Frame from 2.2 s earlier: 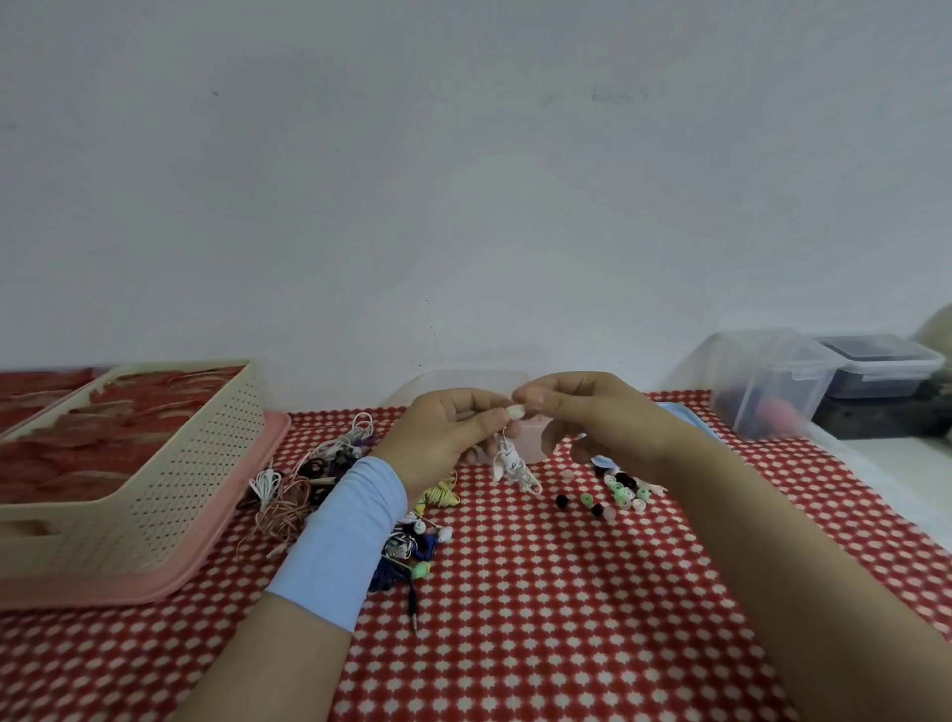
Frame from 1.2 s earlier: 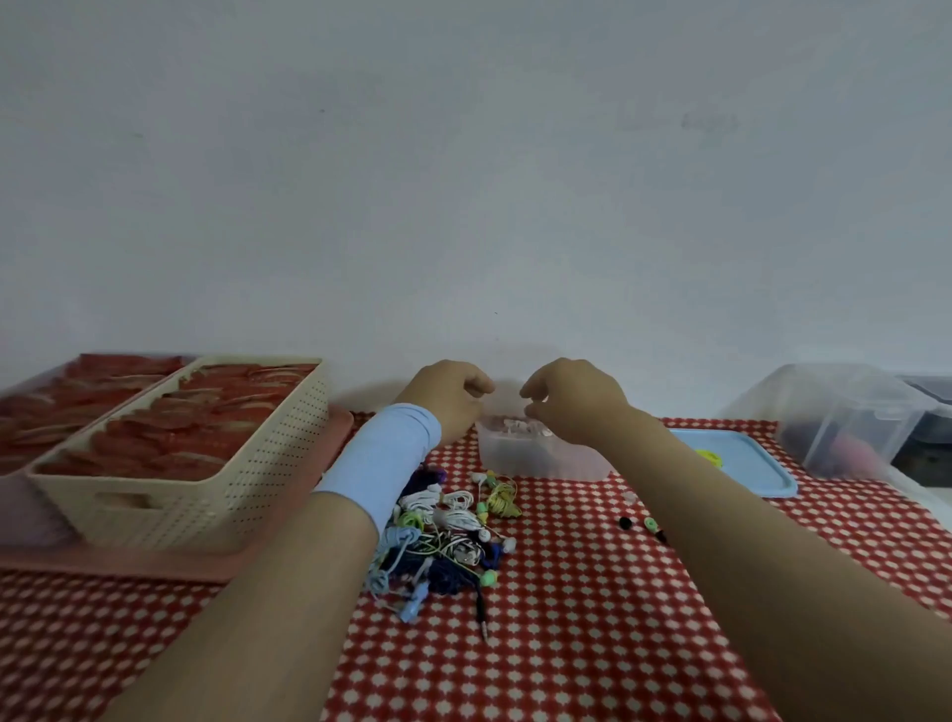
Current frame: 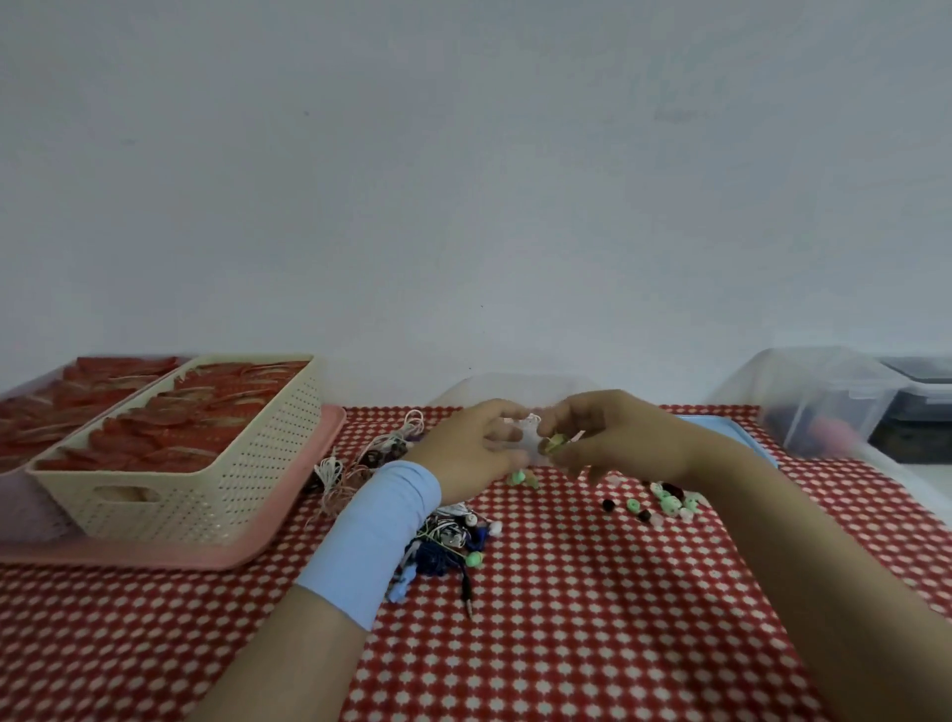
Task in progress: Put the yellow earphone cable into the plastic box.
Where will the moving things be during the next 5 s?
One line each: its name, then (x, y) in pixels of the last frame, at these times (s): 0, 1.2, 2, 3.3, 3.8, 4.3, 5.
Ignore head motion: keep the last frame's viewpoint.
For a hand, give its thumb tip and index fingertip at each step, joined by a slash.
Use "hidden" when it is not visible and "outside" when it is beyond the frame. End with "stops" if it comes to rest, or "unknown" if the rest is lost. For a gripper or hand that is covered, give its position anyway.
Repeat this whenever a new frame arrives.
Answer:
yellow earphone cable: (547, 450) (584, 527) (562, 510) (560, 501) (565, 502) (572, 519) (564, 507)
left hand: (531, 451)/(534, 412) (569, 453)/(579, 462) (571, 431)/(586, 422) (566, 432)/(575, 424) (567, 444)/(575, 432) (573, 450)/(580, 436) (564, 439)/(567, 430)
right hand: (554, 453)/(542, 439) (618, 463)/(598, 462) (602, 438)/(595, 439) (587, 424)/(572, 424) (591, 434)/(566, 431) (590, 438)/(569, 438) (583, 429)/(575, 428)

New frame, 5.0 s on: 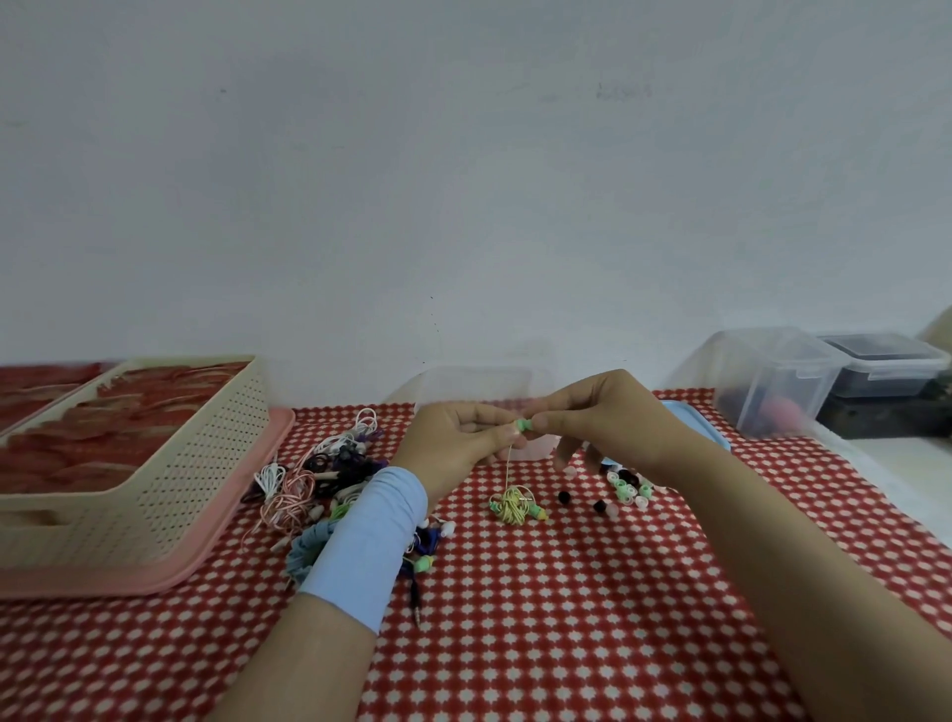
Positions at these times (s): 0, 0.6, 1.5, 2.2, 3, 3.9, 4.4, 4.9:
yellow earphone cable: (515, 505) (517, 508) (512, 509) (511, 507) (515, 508) (508, 504) (498, 490) (502, 491)
right hand: (533, 422)/(525, 422) (538, 426)/(527, 430) (529, 438)/(522, 429) (533, 428)/(520, 433) (533, 437)/(522, 445) (524, 427)/(519, 421) (529, 433)/(524, 445) (525, 429)/(519, 427)

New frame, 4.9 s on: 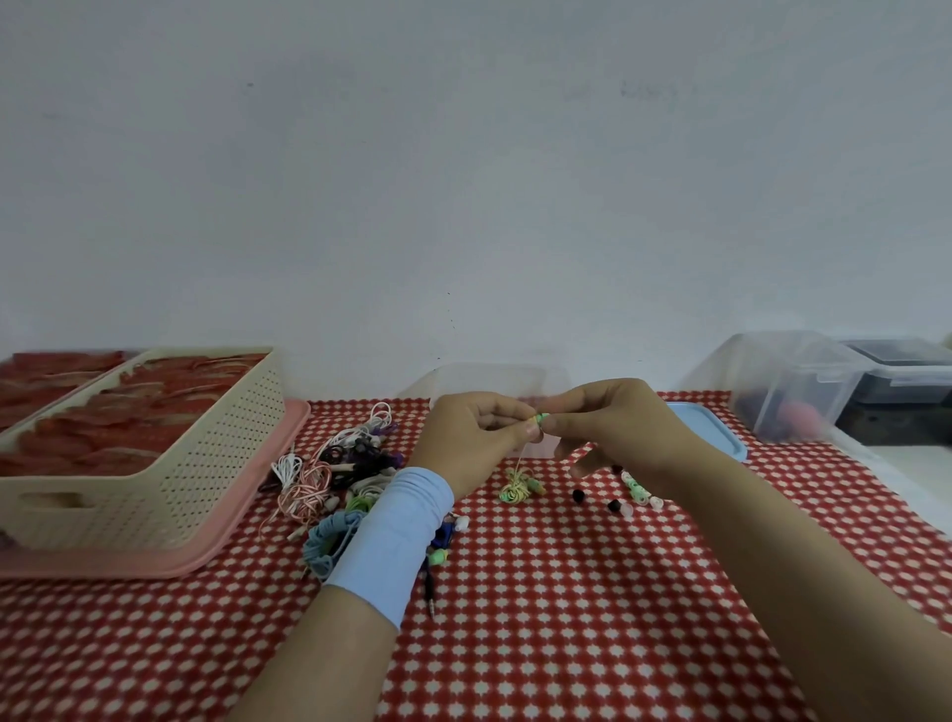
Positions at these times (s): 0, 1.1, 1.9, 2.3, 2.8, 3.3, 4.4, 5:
yellow earphone cable: (518, 487) (527, 506) (525, 503) (524, 508) (535, 511) (537, 507) (546, 517) (544, 518)
small green ear tip: (538, 418) (542, 430) (539, 427) (518, 428) hidden hidden hidden hidden
left hand: (534, 430)/(536, 418) (533, 445)/(541, 428) (532, 439)/(534, 424) (518, 452)/(527, 428) (523, 508)/(529, 472) (560, 464)/(560, 458) (546, 445)/(545, 481) (551, 449)/(562, 444)
right hand: (542, 426)/(536, 423) (552, 434)/(536, 436) (567, 437)/(556, 435) (533, 507)/(529, 496) (555, 478)/(553, 478) (580, 445)/(574, 437) (585, 470)/(575, 483) (623, 497)/(608, 490)

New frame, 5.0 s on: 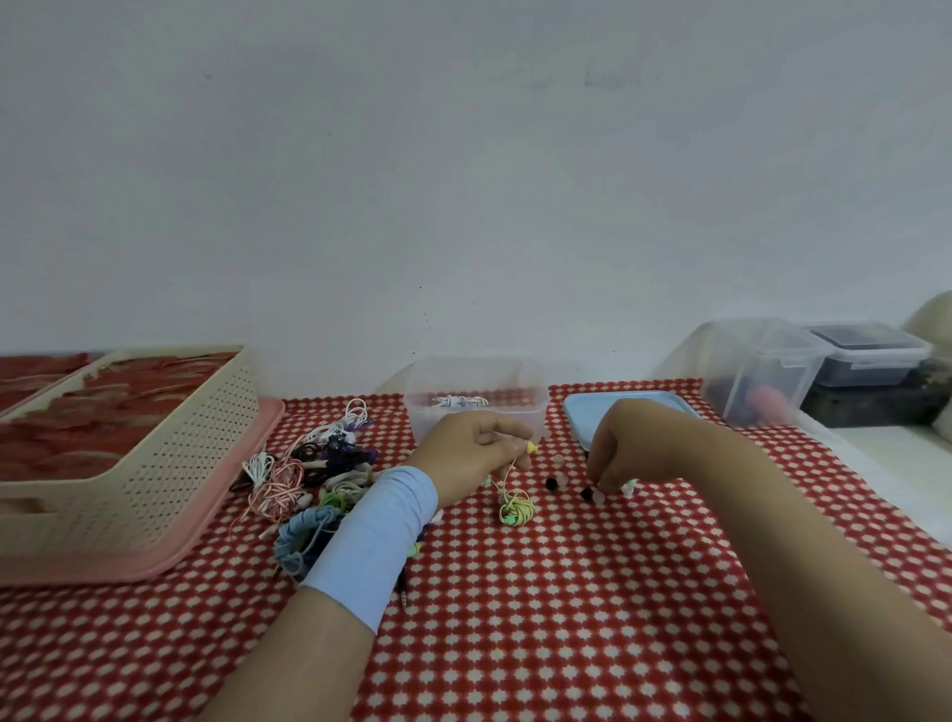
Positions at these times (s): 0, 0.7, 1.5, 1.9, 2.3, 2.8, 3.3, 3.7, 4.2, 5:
yellow earphone cable: (516, 508) (519, 502) (506, 494) (505, 490) (499, 482) (502, 485) (501, 485) (500, 485) (500, 480) (494, 470)
small green ear tip: hidden (532, 439) (524, 422) (522, 418) (525, 413) (530, 411) (527, 419) (524, 418) (516, 414) hidden
left hand: (522, 439)/(533, 434) (511, 432)/(525, 429) (509, 425)/(523, 421) (512, 421)/(528, 416) (508, 417)/(523, 417) (510, 420)/(525, 418) (510, 423)/(527, 419) (510, 422)/(524, 420) (507, 417)/(520, 416) (508, 413)/(512, 409)
right hand: (595, 485)/(581, 479) (544, 438)/(540, 443) (530, 423)/(513, 424) (531, 418)/(514, 422) (534, 410)/(516, 405) (539, 412)/(525, 413) (535, 417)/(520, 422) (530, 416)/(516, 420) (523, 410)/(516, 410) (517, 416)/(510, 412)

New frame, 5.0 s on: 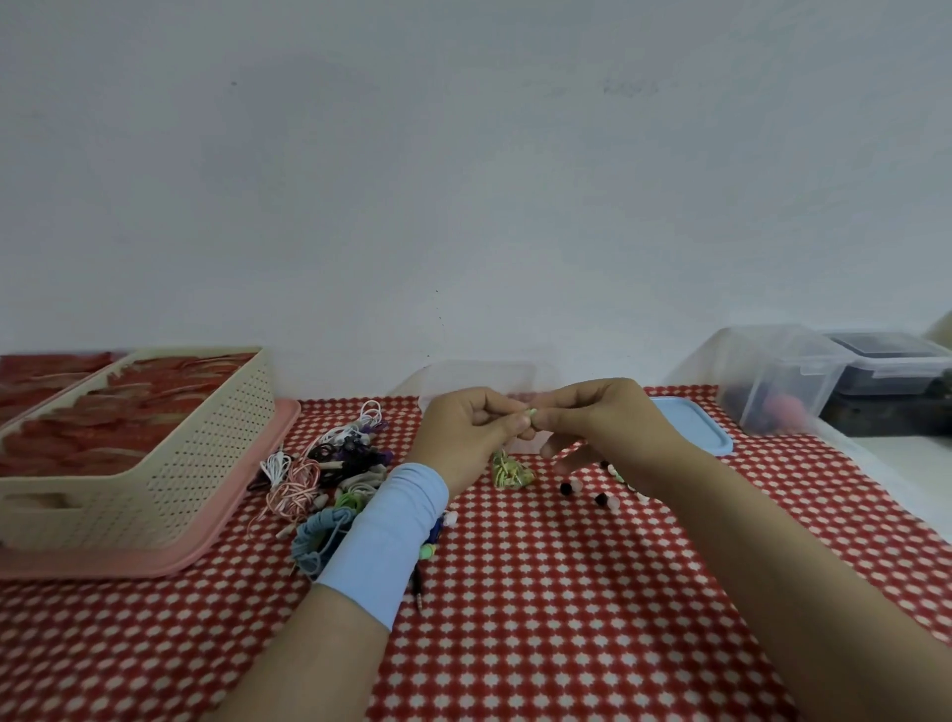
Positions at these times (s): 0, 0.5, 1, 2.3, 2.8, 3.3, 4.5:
yellow earphone cable: (510, 473) (510, 473) (508, 474) (507, 469) (522, 480) (523, 479) (530, 454)
small green ear tip: hidden hidden (538, 417) (527, 406) (539, 412) (550, 416) (482, 391)
left hand: (524, 417)/(528, 414) (528, 421)/(531, 413) (529, 423)/(531, 412) (524, 412)/(528, 405) (526, 419)/(534, 409) (539, 424)/(546, 413) (491, 402)/(479, 379)
right hand: (533, 420)/(526, 416) (535, 425)/(527, 425) (550, 419)/(527, 411) (535, 409)/(528, 408) (549, 418)/(535, 424) (556, 423)/(542, 430) (531, 435)/(525, 457)

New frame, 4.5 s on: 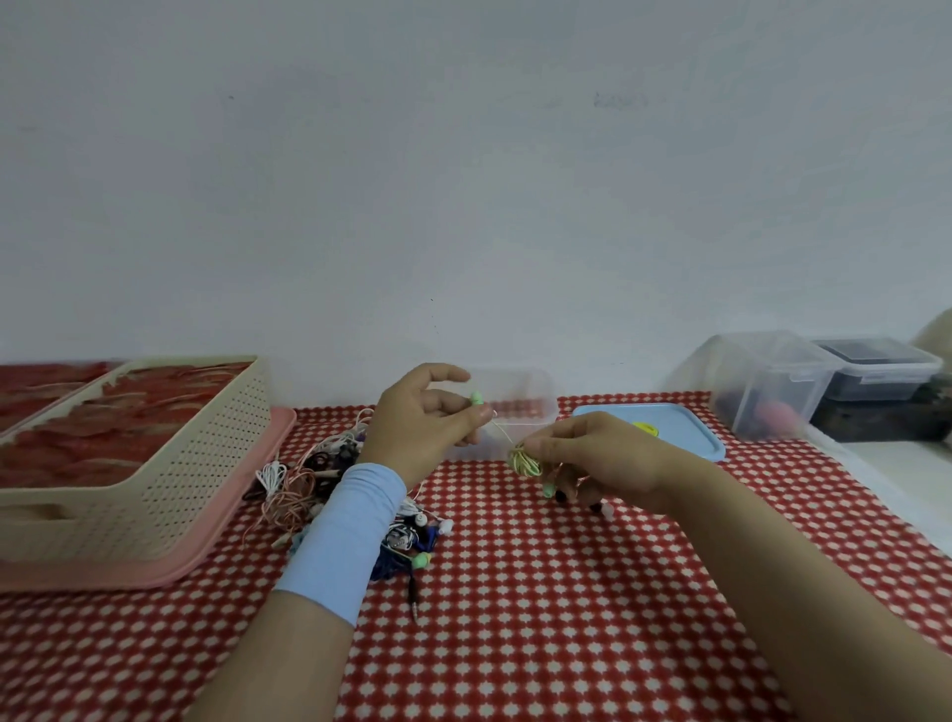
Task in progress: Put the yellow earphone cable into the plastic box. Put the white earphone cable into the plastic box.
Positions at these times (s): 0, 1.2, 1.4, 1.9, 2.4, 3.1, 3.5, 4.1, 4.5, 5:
yellow earphone cable: (525, 462) (531, 415) (531, 415) (531, 415) (531, 415) (531, 415) (531, 415) (531, 415) (531, 415) hidden
white earphone cable with pale earbuds: hidden (399, 487) (399, 487) (408, 445) (418, 397) (548, 486) (525, 498) (535, 515) (523, 488) (529, 486)
left hand: (485, 411)/(473, 387) (473, 398)/(479, 369) (440, 391)/(454, 384) (367, 485)/(380, 449) (410, 390)/(412, 409) (521, 460)/(516, 490) (516, 449)/(537, 448) (547, 498)/(552, 495) (529, 442)/(545, 435) (526, 423)/(542, 423)
right hand: (525, 443)/(519, 465) (509, 375)/(503, 361) (481, 381)/(467, 384) (383, 484)/(370, 450) (425, 383)/(424, 401) (567, 477)/(557, 471) (627, 514)/(614, 499) (567, 455)/(558, 455) (555, 434)/(546, 441) (553, 421)/(540, 431)

